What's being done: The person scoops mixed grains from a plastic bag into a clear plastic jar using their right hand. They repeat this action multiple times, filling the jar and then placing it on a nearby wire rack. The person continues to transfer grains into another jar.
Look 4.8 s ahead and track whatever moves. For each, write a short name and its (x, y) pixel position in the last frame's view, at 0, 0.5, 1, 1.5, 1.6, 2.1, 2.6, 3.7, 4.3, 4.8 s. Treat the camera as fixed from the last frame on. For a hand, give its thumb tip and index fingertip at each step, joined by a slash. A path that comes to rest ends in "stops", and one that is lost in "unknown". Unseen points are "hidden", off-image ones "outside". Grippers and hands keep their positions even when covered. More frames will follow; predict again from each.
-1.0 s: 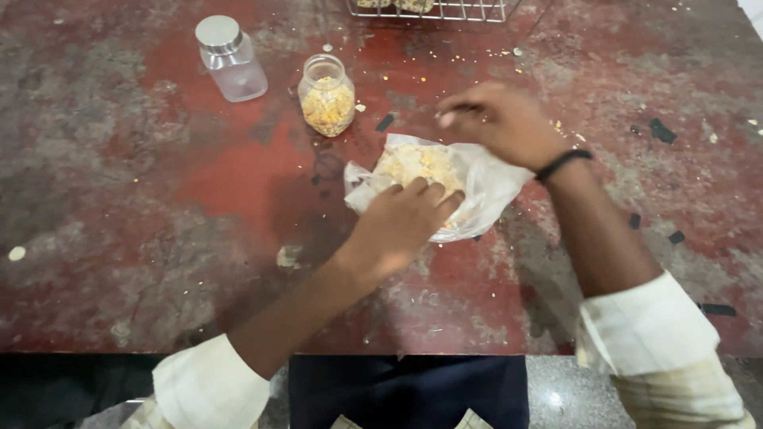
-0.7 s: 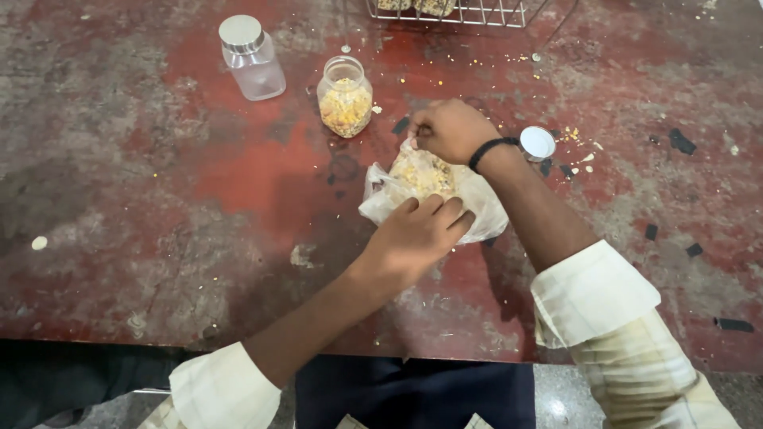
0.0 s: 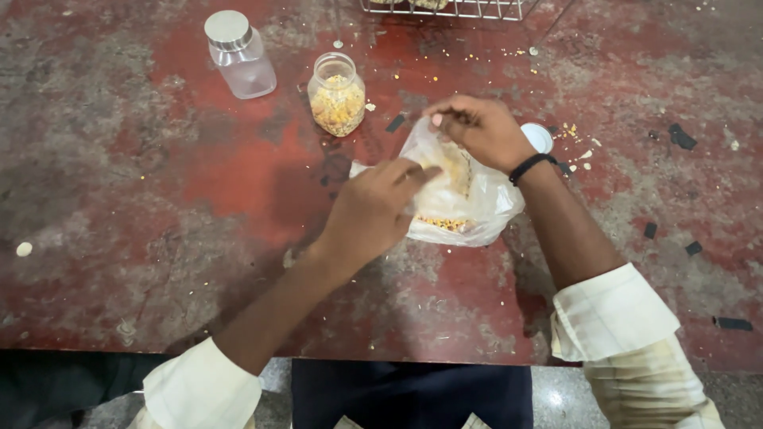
white plastic bag of mixed grains: (448, 186) (438, 174) (436, 172) (442, 182) (438, 180) (433, 179) (435, 180) (430, 169) stops
open clear jar of grains: (336, 97) (336, 97) (336, 97) (336, 97) (336, 97) (336, 97) (336, 97) (341, 89) (390, 114) (381, 116)
left hand: (408, 211)/(438, 171) (403, 114)/(433, 61) (407, 169)/(423, 153) (400, 194)/(415, 157) (390, 191)/(403, 146) (379, 199)/(408, 147) (414, 220)/(423, 131) (363, 101)/(313, 55) (406, 140)/(375, 84) (396, 144)/(365, 80)
right hand: (439, 122)/(429, 116) (470, 169)/(458, 138) (489, 168)/(460, 134) (472, 186)/(444, 154) (473, 177)/(446, 147) (481, 180)/(448, 142) (485, 228)/(458, 143) (481, 124)/(474, 116) (448, 161)/(439, 141) (402, 160)/(412, 154)

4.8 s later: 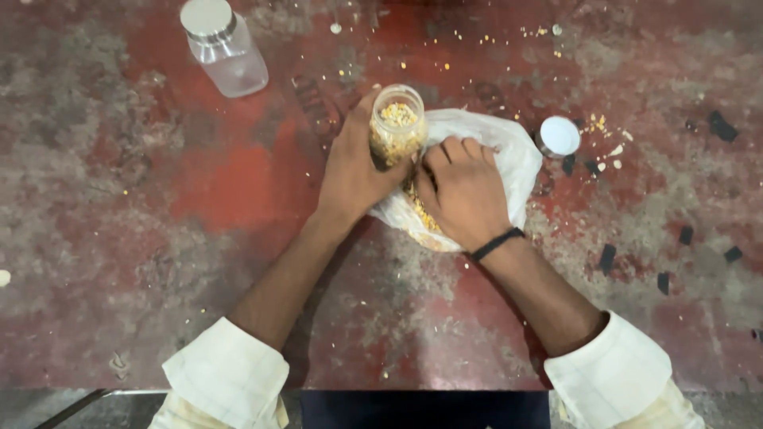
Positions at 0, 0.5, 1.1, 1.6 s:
open clear jar of grains: (397, 127) (386, 120) (403, 136) (412, 141)
handful of mixed grains: hidden hidden (496, 73) (467, 71)
left hand: (411, 154)/(374, 83) (409, 148)/(361, 85) (417, 168)/(388, 98) (425, 177)/(398, 101)
right hand: (419, 173)/(430, 166) (421, 156)/(437, 161) (489, 16)/(501, 58) (470, 3)/(468, 48)

